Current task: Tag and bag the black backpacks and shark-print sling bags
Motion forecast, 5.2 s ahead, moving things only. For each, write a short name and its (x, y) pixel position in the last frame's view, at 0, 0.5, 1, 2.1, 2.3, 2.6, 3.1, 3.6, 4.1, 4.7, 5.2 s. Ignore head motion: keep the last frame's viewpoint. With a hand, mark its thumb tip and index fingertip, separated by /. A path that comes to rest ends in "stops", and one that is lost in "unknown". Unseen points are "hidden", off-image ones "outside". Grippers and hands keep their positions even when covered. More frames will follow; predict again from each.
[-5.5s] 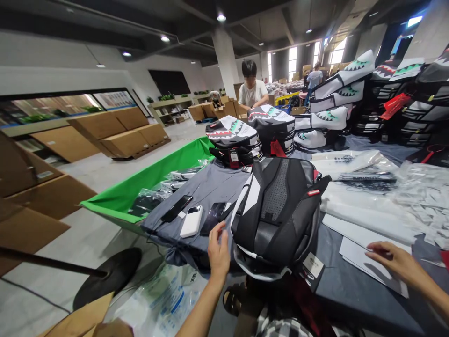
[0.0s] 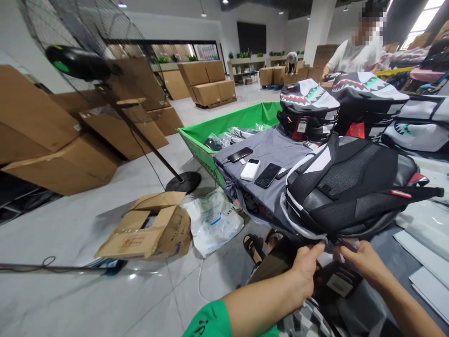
dark hang tag with barcode label: (340, 281) (332, 278) hidden hidden hidden hidden (333, 280) (339, 282) (332, 286) (337, 286) (337, 284)
translucent white paper sleeve: (338, 264) (339, 267) (335, 263) (330, 268) (325, 267) (328, 267) (332, 269) (345, 280) (339, 288) (344, 288) (342, 281)
left hand: (325, 244)/(321, 253) (324, 248)/(319, 242) unknown
right hand: (337, 247)/(343, 257) (348, 246)/(347, 250) (343, 244)/(345, 242) (332, 242)/(334, 244) (332, 245)/(330, 246) (332, 249)/(329, 247) (335, 242)/(334, 249) (401, 281)/(403, 282) unknown

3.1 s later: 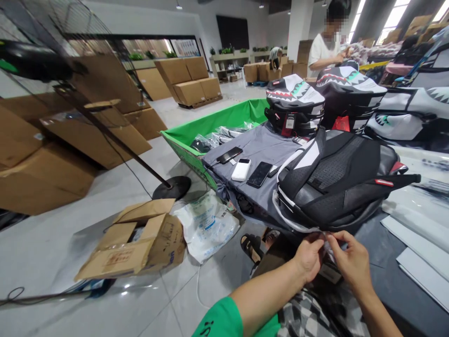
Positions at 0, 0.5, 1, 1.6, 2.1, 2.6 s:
translucent white paper sleeve: (328, 260) (341, 269) (336, 277) (340, 277) (338, 271) (334, 268)
left hand: (330, 237)/(329, 234) (336, 241)/(328, 237) (326, 237)/(319, 235) (333, 240)/(322, 237) (340, 242)/(331, 235) (327, 236)/(326, 235)
right hand: (329, 234)/(328, 240) (390, 264)/(392, 264) outside outside (331, 239)/(334, 248) (337, 240)/(336, 246)

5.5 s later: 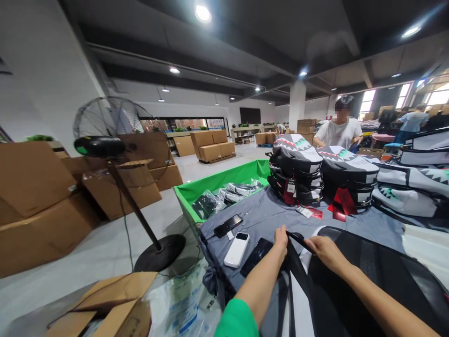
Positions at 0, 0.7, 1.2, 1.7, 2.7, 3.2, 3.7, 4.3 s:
black and white shark-print backpack: (354, 286) (378, 323) (390, 317) (377, 311) (404, 336) outside (384, 328) outside

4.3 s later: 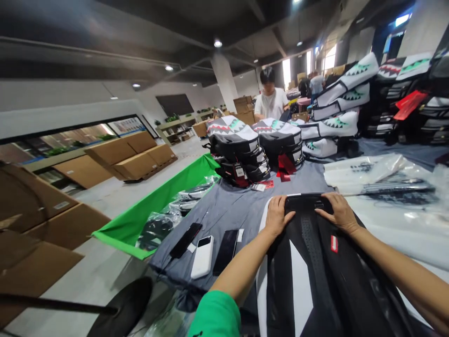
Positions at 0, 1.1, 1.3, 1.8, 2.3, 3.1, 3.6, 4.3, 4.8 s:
black and white shark-print backpack: (319, 267) (317, 244) (316, 242) (310, 251) (309, 251) (312, 245) (309, 241) (308, 246) (311, 241)
left hand: (293, 213)/(289, 198) (313, 220)/(306, 209) (313, 219)/(306, 208) (307, 212)/(302, 201) (323, 296)/(316, 295) (308, 240)/(307, 222) (265, 280)/(267, 277) (290, 309)/(293, 302) (291, 303)/(289, 309)
right hand: (317, 208)/(320, 198) (320, 198)/(313, 191) (320, 199)/(314, 192) (305, 241)/(296, 225) (304, 237)/(295, 230) (306, 279)/(302, 280) (304, 322)/(302, 329) (301, 328)/(301, 328) (299, 321)/(299, 322)

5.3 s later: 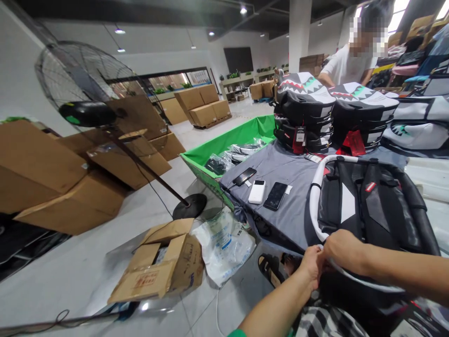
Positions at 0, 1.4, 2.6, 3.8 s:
black and white shark-print backpack: (370, 215) (366, 248) (364, 228) (374, 237)
clear plastic packaging bag: (431, 187) (431, 187) hidden outside
left hand: (335, 246)/(330, 255) (389, 323)/(379, 308) (376, 231)/(381, 212) (361, 228)/(352, 217)
right hand: (324, 256)/(331, 262) (374, 252)/(375, 233) unknown

